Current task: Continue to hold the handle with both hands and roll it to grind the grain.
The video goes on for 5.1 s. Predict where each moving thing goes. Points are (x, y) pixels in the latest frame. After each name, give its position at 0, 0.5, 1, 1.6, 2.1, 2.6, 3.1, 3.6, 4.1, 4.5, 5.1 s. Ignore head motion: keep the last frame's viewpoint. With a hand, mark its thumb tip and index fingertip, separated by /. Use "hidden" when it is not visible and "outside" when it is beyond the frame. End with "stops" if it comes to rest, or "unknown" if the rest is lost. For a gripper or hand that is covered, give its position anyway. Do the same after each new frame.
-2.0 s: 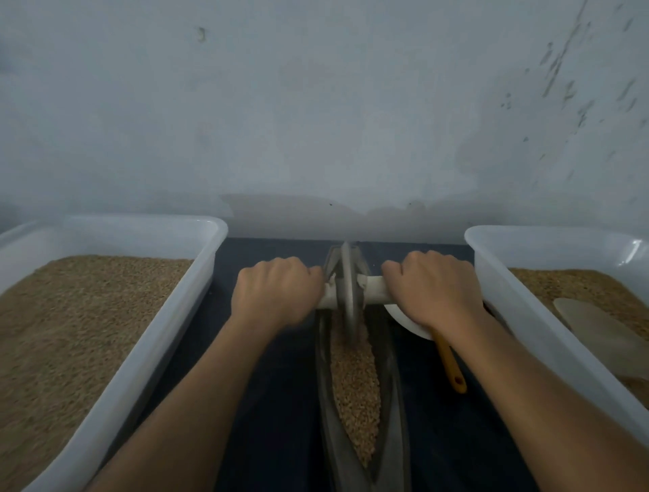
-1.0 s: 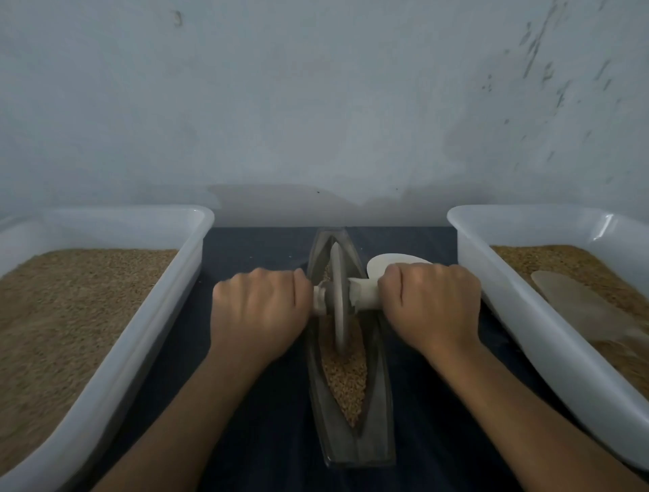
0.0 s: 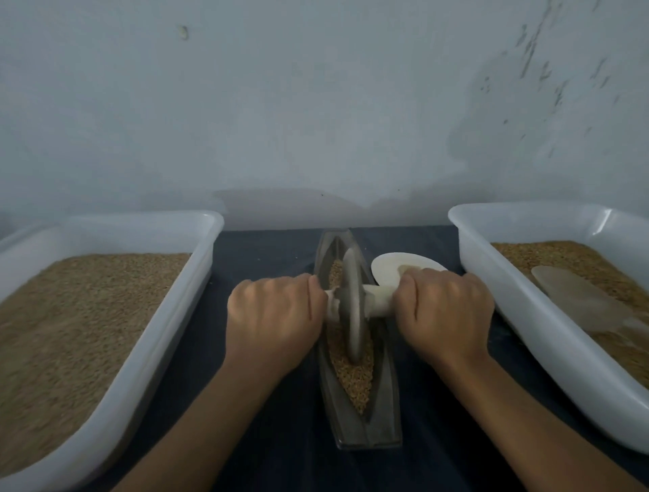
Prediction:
metal grinding wheel with taped handle: (353, 303) (342, 261) (354, 302) (345, 279) (343, 297) (348, 266) (346, 290) (344, 291) (347, 280) (341, 284) (346, 289)
orange-handled brush: (410, 271) (410, 271) (410, 271) (410, 271) (410, 271) (410, 271) hidden hidden hidden hidden (431, 316)
left hand: (288, 292)/(291, 314) (297, 264)/(298, 258) (301, 280)/(291, 306) (303, 265)/(293, 279) (296, 281)/(288, 307) (306, 248)/(300, 259) (300, 281)/(292, 297) (290, 283)/(288, 304) (294, 274)/(292, 287) (290, 274)/(285, 297) (301, 268)/(288, 312)
right hand: (410, 271)/(415, 307) (381, 231)/(396, 255) (409, 268)/(417, 307) (391, 250)/(406, 279) (399, 261)/(415, 305) (390, 238)/(403, 264) (396, 258)/(410, 292) (397, 260)/(408, 295) (394, 252)/(409, 285) (392, 250)/(406, 286) (432, 322)/(457, 346)

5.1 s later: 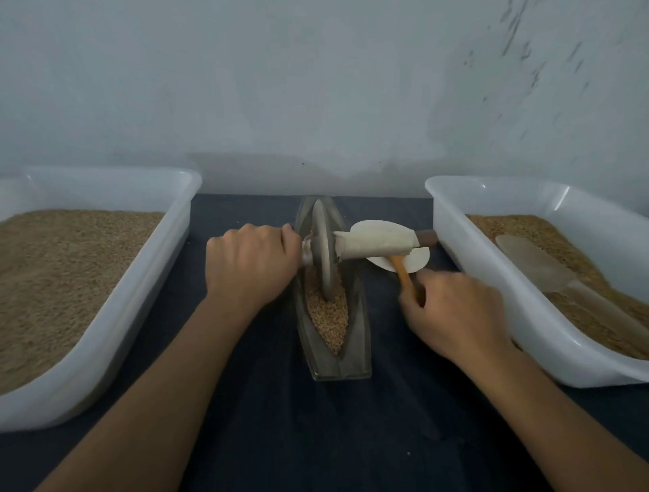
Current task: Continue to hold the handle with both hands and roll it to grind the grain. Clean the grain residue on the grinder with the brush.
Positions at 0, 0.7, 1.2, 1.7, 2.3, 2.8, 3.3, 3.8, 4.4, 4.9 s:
metal grinding wheel with taped handle: (324, 248) (319, 231) (300, 213) (299, 214) (298, 214) (301, 219) (299, 217) (295, 220) (290, 219) (288, 219)
orange-handled brush: (403, 275) (425, 228) (391, 239) (350, 253) (341, 258) (344, 262) (344, 272) (400, 228) (377, 194) (342, 221)
left hand: (281, 226)/(267, 269) (261, 215)/(263, 260) (243, 209)/(253, 252) (242, 212)/(253, 252) (240, 211)/(252, 252) (245, 213)/(256, 254) (243, 213)/(254, 254) (237, 213)/(250, 256) stops
right hand: (404, 280)/(424, 301) (448, 199)/(453, 212) (428, 166)/(430, 190) (369, 196)/(378, 215) (353, 207)/(361, 223) (357, 209)/(364, 232) (361, 216)/(368, 239) (435, 188)/(438, 204) (411, 174)/(412, 182) (355, 207)/(363, 213)

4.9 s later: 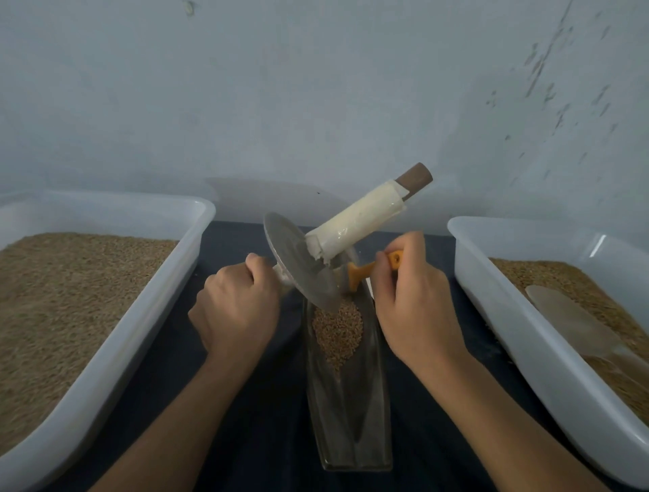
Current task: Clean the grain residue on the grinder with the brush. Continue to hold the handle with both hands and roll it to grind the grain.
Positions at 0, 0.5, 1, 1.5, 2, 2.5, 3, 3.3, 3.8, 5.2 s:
metal grinding wheel with taped handle: (302, 260) (303, 264) (291, 256) (295, 258) (306, 267) (305, 268) (316, 276) (318, 273) (339, 287) (339, 286)
orange-handled brush: (362, 271) (364, 267) (369, 276) (384, 263) (425, 303) (422, 307) (424, 311) (431, 339) stops
left hand: (246, 256)/(260, 300) (249, 256)/(260, 302) (235, 254)/(247, 298) (236, 256)/(251, 301) (248, 260)/(262, 309) (248, 259)/(262, 308) (259, 259)/(266, 309) (264, 249)/(265, 301) (291, 253)/(284, 296) (294, 273)/(285, 277)
right hand: (377, 255)/(384, 260) (378, 254)/(383, 257) (387, 256)/(392, 264) (411, 243)/(413, 252) (431, 328)/(415, 300) (434, 341)/(413, 320) (429, 319)/(426, 311) (418, 213)/(408, 221) (368, 257)/(380, 292) (373, 253)/(390, 288)

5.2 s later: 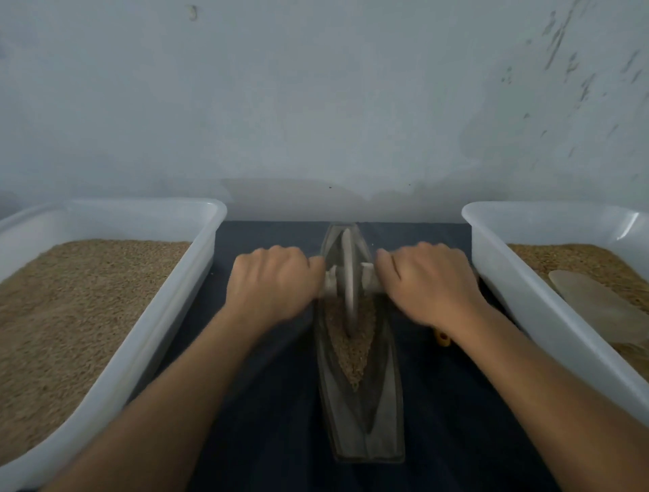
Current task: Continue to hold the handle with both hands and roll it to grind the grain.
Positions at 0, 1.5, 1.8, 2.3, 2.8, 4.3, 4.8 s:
metal grinding wheel with taped handle: (350, 279) (357, 306) (348, 261) (355, 300) (349, 260) (354, 289) (355, 284)
left hand: (305, 268)/(296, 272) (296, 294)/(289, 321) (309, 253)/(301, 260) (299, 281)/(287, 313) (316, 248)/(305, 268) (309, 268)/(289, 290) (306, 272)/(294, 287)
right hand: (382, 244)/(402, 279) (400, 275)/(408, 309) (377, 234)/(391, 253) (395, 267)/(409, 307) (378, 242)/(388, 256) (396, 257)/(414, 300) (393, 256)/(409, 297)

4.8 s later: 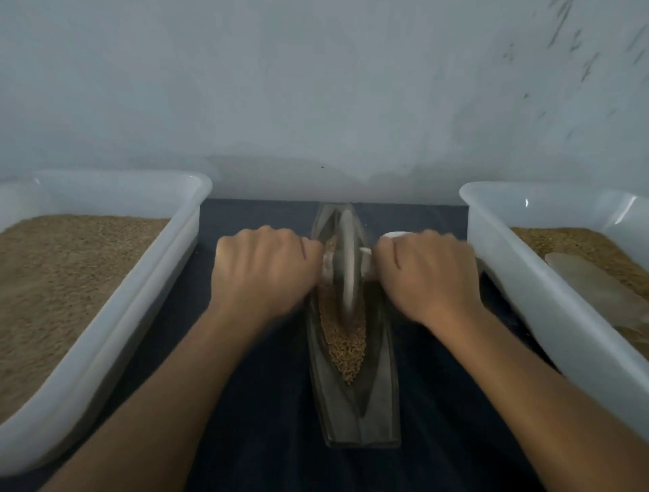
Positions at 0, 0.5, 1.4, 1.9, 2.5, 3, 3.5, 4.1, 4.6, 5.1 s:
metal grinding wheel with taped handle: (348, 264) (345, 254) (345, 248) (347, 263) (346, 246) (358, 289) (348, 240) (346, 273) (343, 254) (350, 263)
left hand: (297, 251)/(284, 266) (298, 246)/(288, 245) (307, 233)/(295, 238) (297, 249)/(284, 259) (309, 227)/(296, 236) (291, 277)/(280, 304) (311, 220)/(294, 237) (295, 268)/(281, 281) (299, 250)/(291, 253) (299, 253)/(287, 266)
right hand: (389, 234)/(405, 278) (385, 223)/(401, 259) (378, 215)/(393, 242) (387, 232)/(402, 269) (382, 219)/(391, 238) (403, 258)/(406, 303) (379, 214)/(391, 233) (387, 239)/(401, 284) (381, 222)/(394, 262) (388, 231)/(400, 268)

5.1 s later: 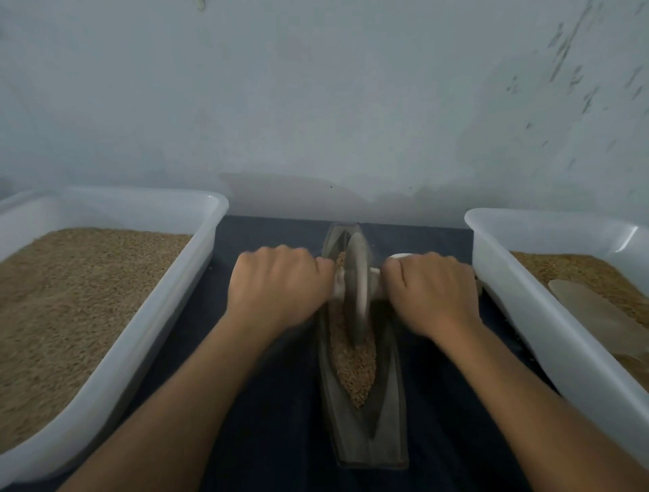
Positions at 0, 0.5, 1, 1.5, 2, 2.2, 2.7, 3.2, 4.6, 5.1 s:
metal grinding wheel with taped handle: (358, 284) (351, 292) (352, 274) (356, 304) (350, 264) (357, 259) (354, 291) (355, 264) (357, 306) (350, 272)
left hand: (310, 273)/(299, 285) (303, 281)/(291, 305) (307, 258)/(302, 264) (310, 284)/(295, 312) (315, 253)/(304, 256) (325, 240)/(302, 249) (310, 265)/(293, 286) (332, 239)/(302, 249) (300, 291)/(289, 311) (304, 264)/(298, 273)
right hand: (395, 255)/(406, 290) (395, 261)/(404, 303) (387, 243)/(404, 280) (400, 275)/(409, 311) (381, 234)/(397, 260) (382, 238)/(396, 256) (396, 259)/(411, 302) (386, 238)/(398, 262) (400, 275)/(408, 315) (389, 243)/(402, 280)

